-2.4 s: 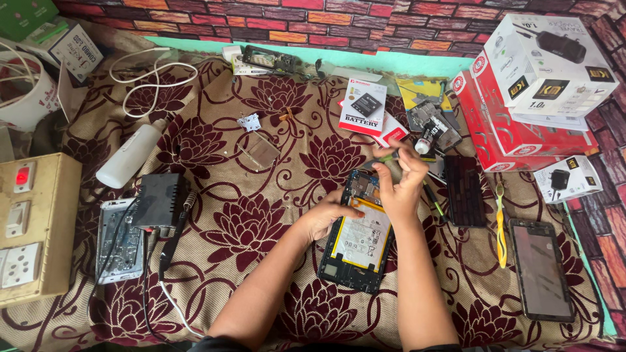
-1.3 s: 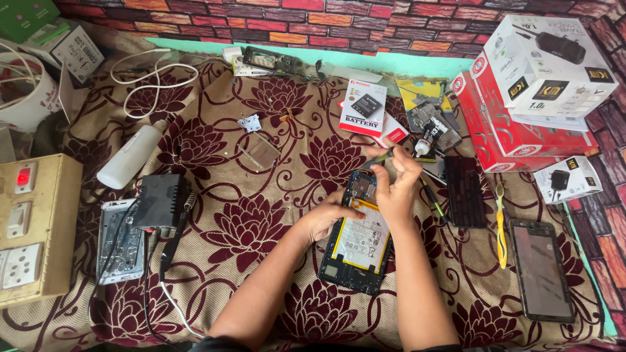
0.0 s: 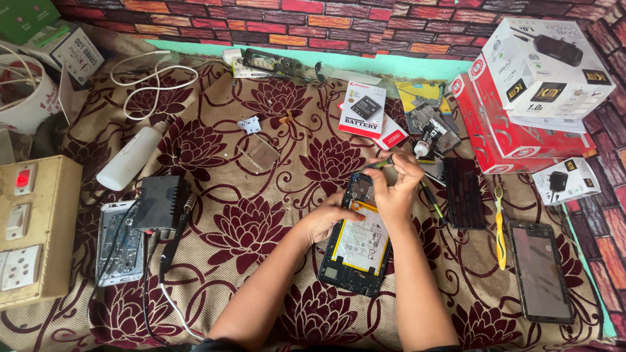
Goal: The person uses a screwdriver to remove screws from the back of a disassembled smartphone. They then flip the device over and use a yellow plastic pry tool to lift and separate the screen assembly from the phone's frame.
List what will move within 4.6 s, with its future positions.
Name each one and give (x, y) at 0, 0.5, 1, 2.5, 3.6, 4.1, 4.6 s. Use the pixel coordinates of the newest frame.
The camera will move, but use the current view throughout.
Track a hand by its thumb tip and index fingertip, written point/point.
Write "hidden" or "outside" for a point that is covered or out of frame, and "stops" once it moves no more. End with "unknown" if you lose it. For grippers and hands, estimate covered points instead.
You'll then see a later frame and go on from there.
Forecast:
opened smartphone with exposed yellow-edged battery: (358, 236) (359, 235) (359, 235) (359, 234) (357, 218) (330, 189) (331, 190)
green precision screwdriver: (383, 162) (385, 162) (383, 158) (381, 165) (432, 158) (443, 154) (422, 151)
left hand: (361, 220)/(369, 200) (362, 222)/(368, 200) (361, 220)/(368, 199) (361, 221)/(367, 200) (355, 208)/(358, 191) (321, 176)/(317, 162) (322, 177)/(320, 164)
right hand: (370, 167)/(397, 157) (373, 165)/(402, 156) (376, 166)/(395, 153) (368, 167)/(394, 162) (429, 154)/(471, 151) (441, 150)/(482, 145) (410, 159)/(429, 135)

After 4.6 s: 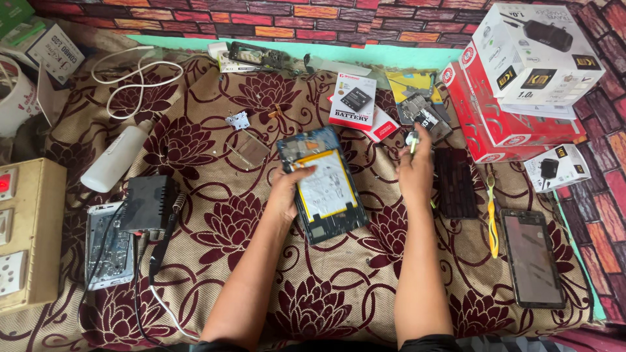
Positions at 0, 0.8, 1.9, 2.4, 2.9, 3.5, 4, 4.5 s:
opened smartphone with exposed yellow-edged battery: (323, 186) (338, 202) (346, 217) stops
green precision screwdriver: (414, 144) (379, 170) (374, 161) (368, 164) (381, 157) (390, 151) stops
left hand: (313, 173)/(311, 159) (335, 188)/(336, 176) (346, 200)/(349, 185) stops
right hand: (402, 152)/(420, 127) (377, 178)/(381, 172) (356, 166)/(362, 158) (358, 167)/(355, 161) (366, 156)/(367, 151) (384, 146)/(418, 130) (378, 147)/(415, 131) (377, 147)/(415, 131)

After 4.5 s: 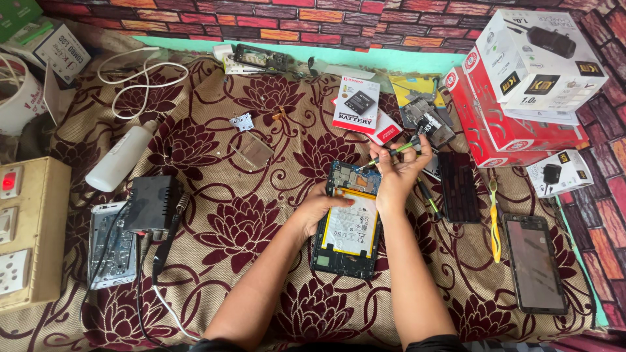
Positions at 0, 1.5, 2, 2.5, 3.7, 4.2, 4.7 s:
green precision screwdriver: (392, 154) (392, 154) (391, 155) (382, 153) (374, 154) stops
right hand: (381, 150)/(419, 135) (383, 150)/(419, 137) (383, 150)/(420, 138) (370, 156)/(403, 138) (370, 158)/(386, 146) (369, 157)/(392, 144) (368, 161)/(384, 147)

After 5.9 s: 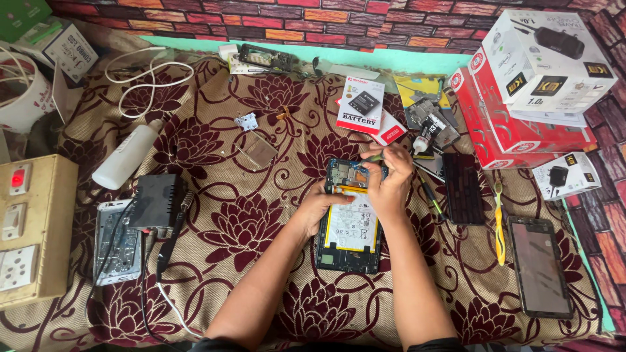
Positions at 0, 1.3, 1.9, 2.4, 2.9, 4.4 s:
opened smartphone with exposed yellow-edged battery: (350, 217) (351, 215) (338, 195) (341, 198) (349, 210) (351, 212)
green precision screwdriver: (376, 158) (386, 154) (406, 158) (390, 173) (381, 164) (401, 151)
left hand: (351, 202)/(352, 187) (350, 201)/(351, 186) (330, 181)/(329, 169) (335, 184)/(332, 172) (347, 196)/(347, 182) (348, 198)/(349, 183)
right hand: (367, 161)/(386, 151) (371, 158)/(407, 146) (398, 159)/(408, 141) (386, 179)/(388, 177) (365, 168)/(369, 162) (394, 148)/(437, 131)

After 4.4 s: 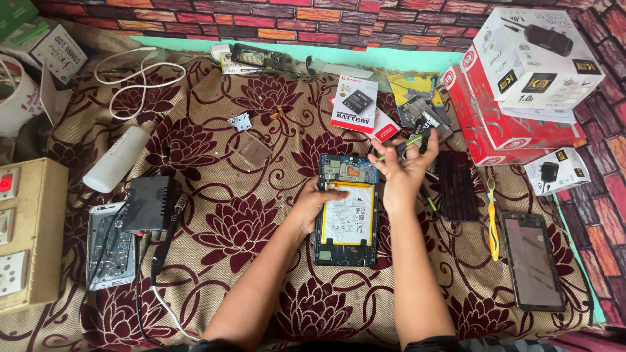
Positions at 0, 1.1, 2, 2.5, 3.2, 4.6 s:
green precision screwdriver: (397, 150) (392, 150) (385, 153) (377, 151) (378, 153) (383, 158)
right hand: (390, 147)/(432, 130) (377, 150)/(423, 135) (370, 159)/(397, 148) (372, 160)/(388, 146) (369, 159)/(395, 147) (368, 159)/(396, 154)

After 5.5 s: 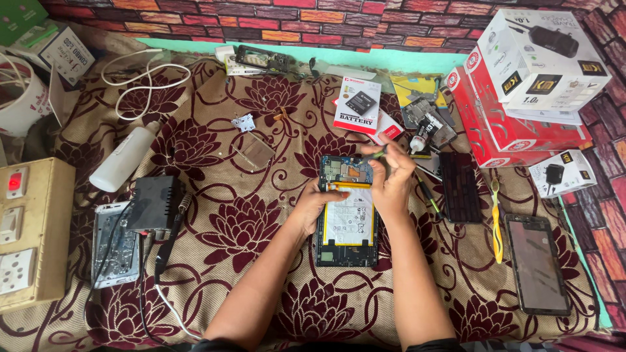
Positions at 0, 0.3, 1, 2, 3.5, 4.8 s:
green precision screwdriver: (379, 154) (383, 158) (371, 159) (371, 159) (408, 155) (394, 152)
left hand: (345, 198)/(349, 184) (346, 198)/(348, 185) (341, 191)/(342, 182) (341, 192)/(342, 183) (333, 182)/(330, 175) (338, 187)/(336, 178)
right hand: (373, 162)/(391, 151) (370, 161)/(399, 154) (366, 166)/(386, 149) (362, 162)/(379, 152) (399, 154)/(426, 133) (392, 148)/(417, 136)

